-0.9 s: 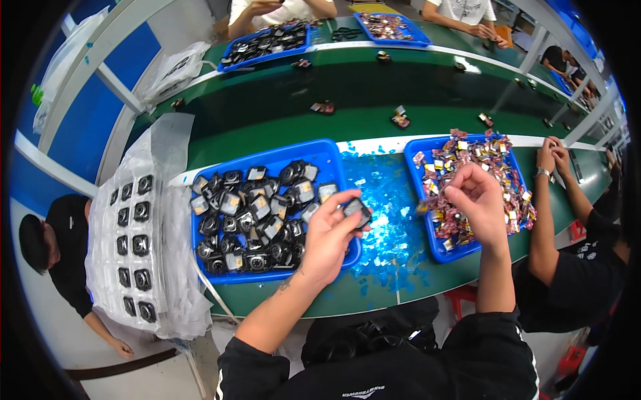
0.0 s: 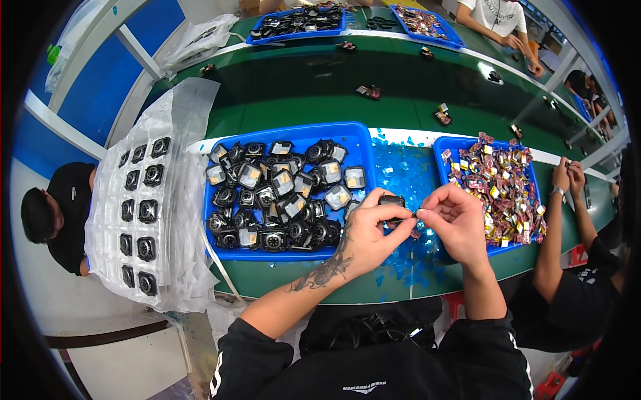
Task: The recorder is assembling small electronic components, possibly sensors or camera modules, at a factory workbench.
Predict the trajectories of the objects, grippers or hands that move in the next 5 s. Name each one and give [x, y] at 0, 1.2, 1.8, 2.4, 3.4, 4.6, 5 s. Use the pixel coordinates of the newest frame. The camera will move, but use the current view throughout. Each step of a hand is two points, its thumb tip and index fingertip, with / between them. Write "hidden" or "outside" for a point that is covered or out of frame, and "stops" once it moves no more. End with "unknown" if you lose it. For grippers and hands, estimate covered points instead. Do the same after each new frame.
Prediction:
black square watch housing: [392, 205] [399, 209] [392, 204] [389, 201] [391, 207] [411, 199] [411, 201]
small red circuit board with battery: [417, 222] [422, 213] [416, 211] [413, 205] [435, 210] [406, 213] [406, 215]
left hand: [411, 225]/[411, 217] [418, 240]/[418, 208] [405, 215]/[410, 217] [403, 214]/[409, 213] [390, 206]/[382, 191] [399, 216]/[401, 198] [400, 217]/[401, 200]
right hand: [420, 215]/[427, 209] [441, 192]/[433, 186] [420, 223]/[430, 184] [484, 201]/[485, 188] [445, 222]/[449, 213] [413, 211]/[415, 206] [411, 210]/[414, 205]

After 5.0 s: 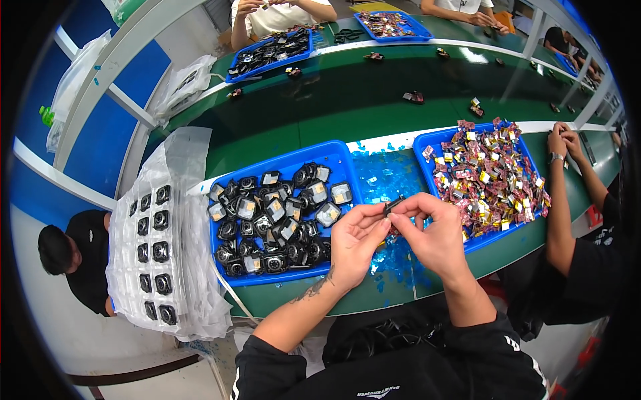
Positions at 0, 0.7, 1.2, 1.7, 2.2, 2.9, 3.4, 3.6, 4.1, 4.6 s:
black square watch housing: [394, 206] [381, 201] [386, 209] [393, 211] [394, 218] [397, 211] [385, 199] [378, 116] [397, 114] [397, 114]
small red circuit board with battery: [392, 220] [386, 224] [388, 232] [400, 228] [408, 229] [407, 227] [392, 206] [376, 111] [395, 110] [395, 110]
left hand: [386, 224]/[385, 207] [373, 211]/[360, 188] [379, 218]/[387, 206] [393, 236]/[400, 215] [394, 230]/[397, 224] [391, 229]/[394, 206] [383, 220]/[363, 185] [380, 224]/[347, 189] [396, 244]/[396, 237] [380, 234]/[385, 232]
right hand: [394, 215]/[397, 209] [397, 231]/[401, 220] [401, 237]/[398, 231] [414, 226]/[414, 220] [413, 226]/[412, 222] [404, 225]/[419, 213] [390, 199]/[393, 170] [381, 123]/[390, 104] [522, 266]/[520, 271] [431, 341]/[432, 334]

